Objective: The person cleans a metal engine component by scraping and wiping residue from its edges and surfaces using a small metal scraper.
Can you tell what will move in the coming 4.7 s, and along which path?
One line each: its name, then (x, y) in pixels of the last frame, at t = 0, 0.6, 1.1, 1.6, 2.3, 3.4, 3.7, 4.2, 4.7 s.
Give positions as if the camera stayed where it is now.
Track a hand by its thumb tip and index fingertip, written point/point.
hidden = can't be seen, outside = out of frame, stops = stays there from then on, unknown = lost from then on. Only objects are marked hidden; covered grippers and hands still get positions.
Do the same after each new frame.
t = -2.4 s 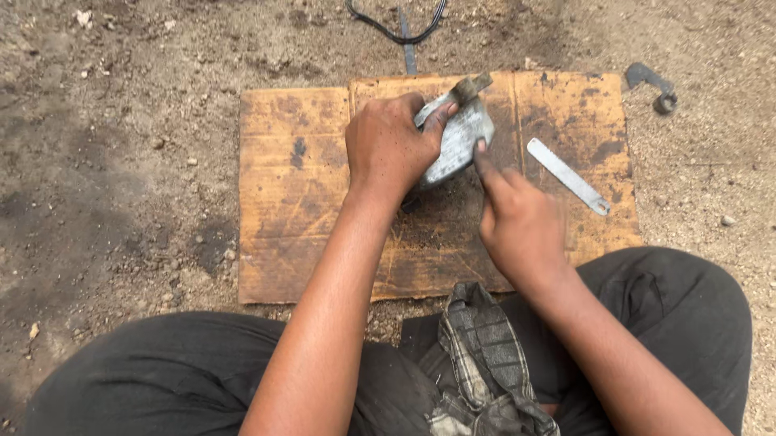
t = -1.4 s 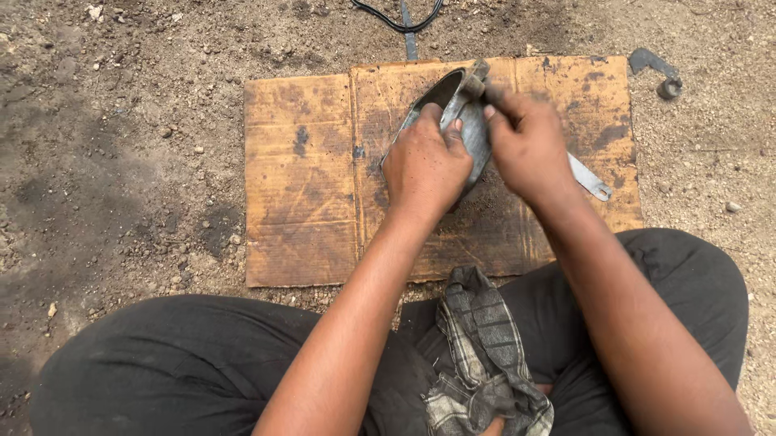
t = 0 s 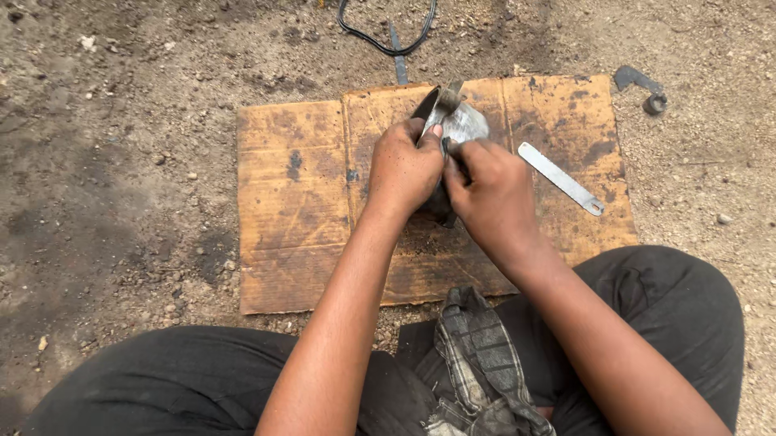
gray metal engine cover: (446, 143) (446, 140) (435, 154) (432, 147) (433, 153) (435, 149) (442, 151) (434, 152) (431, 147)
dark folded sandpaper strip: (453, 155) (458, 160) (477, 129) (470, 137) (466, 142) (489, 114) (465, 137) (491, 128) (471, 131)
left hand: (435, 128)/(426, 130) (440, 128)/(423, 125) (441, 132)/(430, 128) (441, 132)/(437, 141) (440, 130)/(427, 128) (439, 122)/(441, 149) (431, 119)/(439, 131) (440, 118)/(439, 139) (445, 124)/(439, 140)
right hand: (448, 156)/(457, 151) (452, 145)/(463, 143) (468, 137)/(482, 129) (459, 134)/(466, 130) (451, 136)/(461, 132) (473, 114)/(477, 113) (463, 138)/(461, 124) (465, 126)/(475, 117) (460, 127)/(473, 129)

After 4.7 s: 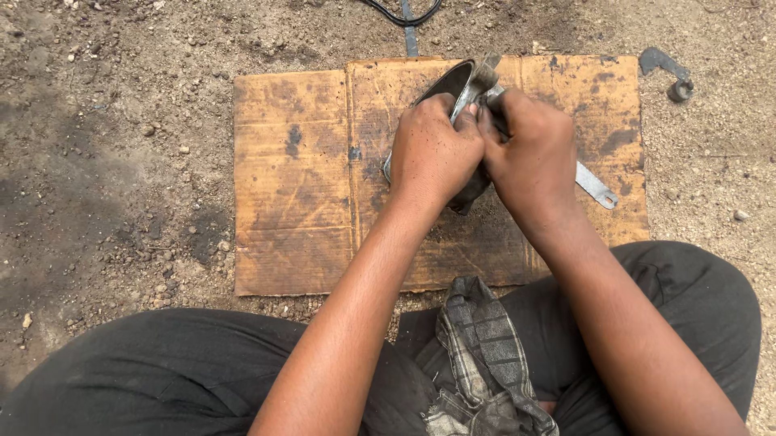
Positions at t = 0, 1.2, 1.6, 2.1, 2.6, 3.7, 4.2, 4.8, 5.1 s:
dark folded sandpaper strip: (496, 117) (509, 120) (517, 117) (518, 116) (511, 127) (515, 114) (512, 127) (514, 116) (522, 108)
right hand: (485, 112)/(499, 116) (487, 113)/(497, 111) (498, 108)/(502, 107) (493, 114)/(498, 119) (490, 118)/(504, 119) (490, 115)/(499, 119) (487, 122)/(499, 119) (493, 118)/(503, 121) (500, 102)/(510, 108)

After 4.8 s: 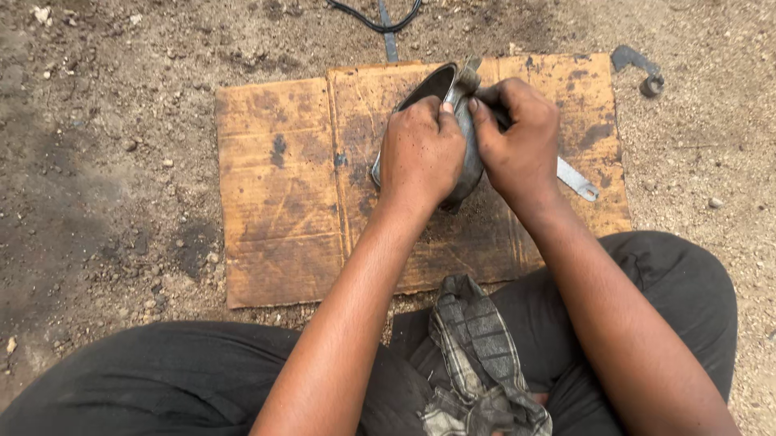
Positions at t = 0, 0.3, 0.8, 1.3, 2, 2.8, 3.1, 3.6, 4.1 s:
gray metal engine cover: (439, 133) (441, 132) (440, 138) (431, 130) (452, 139) (444, 146) (444, 144) (436, 141) (404, 113)
dark folded sandpaper strip: (495, 113) (502, 104) (488, 119) (486, 115) (519, 103) (503, 134) (497, 123) (484, 135) (487, 116)
left hand: (447, 103)/(445, 124) (450, 104)/(448, 122) (444, 107)/(446, 133) (445, 106)/(446, 129) (449, 114)/(437, 119) (442, 105)/(436, 104) (445, 113)/(432, 112) (447, 104)/(430, 102) (435, 101)/(414, 104)
right hand: (474, 115)/(484, 117) (480, 99)/(491, 104) (472, 116)/(484, 118) (466, 107)/(478, 115) (506, 94)/(507, 85) (489, 129)/(482, 110) (489, 120)/(482, 107) (481, 129)/(475, 113) (470, 106)/(473, 100)

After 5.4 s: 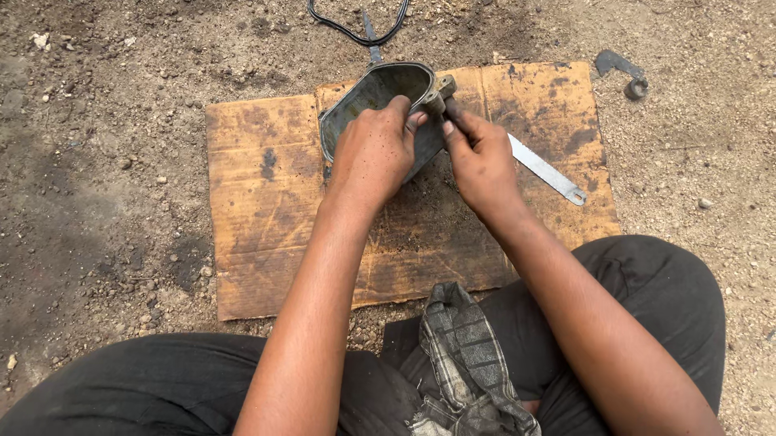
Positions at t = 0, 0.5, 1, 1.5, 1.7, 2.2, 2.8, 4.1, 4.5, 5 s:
gray metal engine cover: (388, 121) (386, 118) (382, 117) (381, 114) (379, 114) (374, 116) (363, 110) (380, 137) (377, 135) (382, 139)
flat silver scraper blade: (543, 168) (543, 168) (543, 168) (543, 168) (543, 168) (543, 168) (543, 168) (458, 114) (412, 124) (421, 128)
dark folded sandpaper strip: (461, 128) (463, 123) (448, 135) (451, 130) (451, 128) (443, 130) (438, 118) (465, 204) hidden hidden
left hand: (419, 114)/(405, 120) (419, 114)/(408, 120) (412, 105)/(401, 114) (413, 104)/(403, 116) (413, 101)/(401, 109) (408, 105)/(395, 109) (394, 118)/(391, 115) (381, 108)/(373, 110) (379, 103)/(369, 108) (396, 109)/(382, 114)
right hand: (447, 122)/(443, 103) (449, 123)/(442, 113) (445, 135)/(438, 125) (444, 127)/(439, 109) (442, 126)/(431, 111) (444, 129)/(436, 110) (442, 114)/(428, 97) (464, 129)/(477, 113) (420, 154)/(422, 126) (429, 138)/(430, 120)

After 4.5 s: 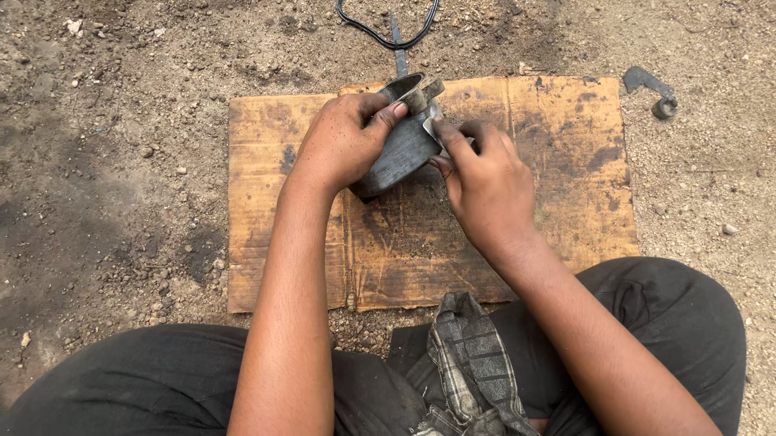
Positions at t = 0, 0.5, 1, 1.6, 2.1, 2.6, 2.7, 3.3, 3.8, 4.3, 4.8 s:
flat silver scraper blade: (436, 130) (445, 135) (444, 135) (450, 126) (440, 125) (439, 137) (440, 123) (440, 136) (443, 129) (448, 129) (450, 137)
left hand: (402, 108)/(391, 113) (418, 115)/(404, 119) (414, 120)/(405, 129) (409, 110)/(396, 117) (409, 114)/(395, 129) (408, 107)/(397, 110) (411, 109)/(398, 114) (401, 105)/(392, 110) (412, 116)/(400, 116) (418, 117)/(404, 108) (415, 118)/(400, 127)
right hand: (440, 161)/(444, 132) (450, 145)/(451, 127) (448, 146)/(453, 141) (446, 145)/(453, 135) (447, 150)/(449, 140) (447, 159)/(450, 143) (447, 146)/(450, 129) (445, 157)/(450, 144) (448, 153)/(452, 136) (454, 144)/(461, 138) (460, 154)/(463, 136)

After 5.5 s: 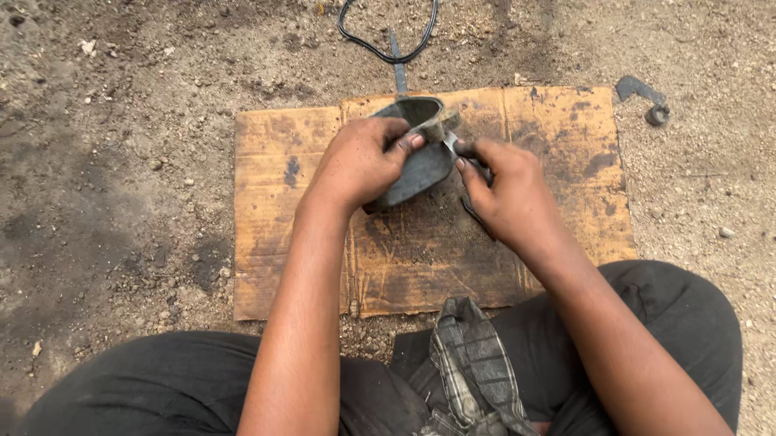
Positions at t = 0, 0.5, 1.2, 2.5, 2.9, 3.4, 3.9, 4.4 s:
gray metal engine cover: (411, 155) (393, 152) (405, 160) (420, 146) (423, 141) (432, 140) (425, 152) (425, 153)
flat silver scraper blade: (452, 145) (481, 129) (481, 154) (480, 181) stops
dark folded sandpaper strip: (475, 214) (475, 214) hidden (470, 212) (482, 172) (504, 131) (468, 166) (486, 144)
left hand: (422, 137)/(409, 133) (384, 119)/(380, 118) (389, 110)/(388, 115) (424, 74)/(421, 125) (420, 67)/(415, 85) (408, 134)/(407, 152) (422, 136)/(417, 155) (427, 134)/(431, 146)
right hand: (461, 166)/(461, 151) (472, 142)/(472, 124) (458, 160)/(452, 136) (481, 216)/(488, 212) (481, 187)/(494, 176) (510, 131)/(509, 123) (456, 173)/(453, 155) (469, 146)/(461, 129)

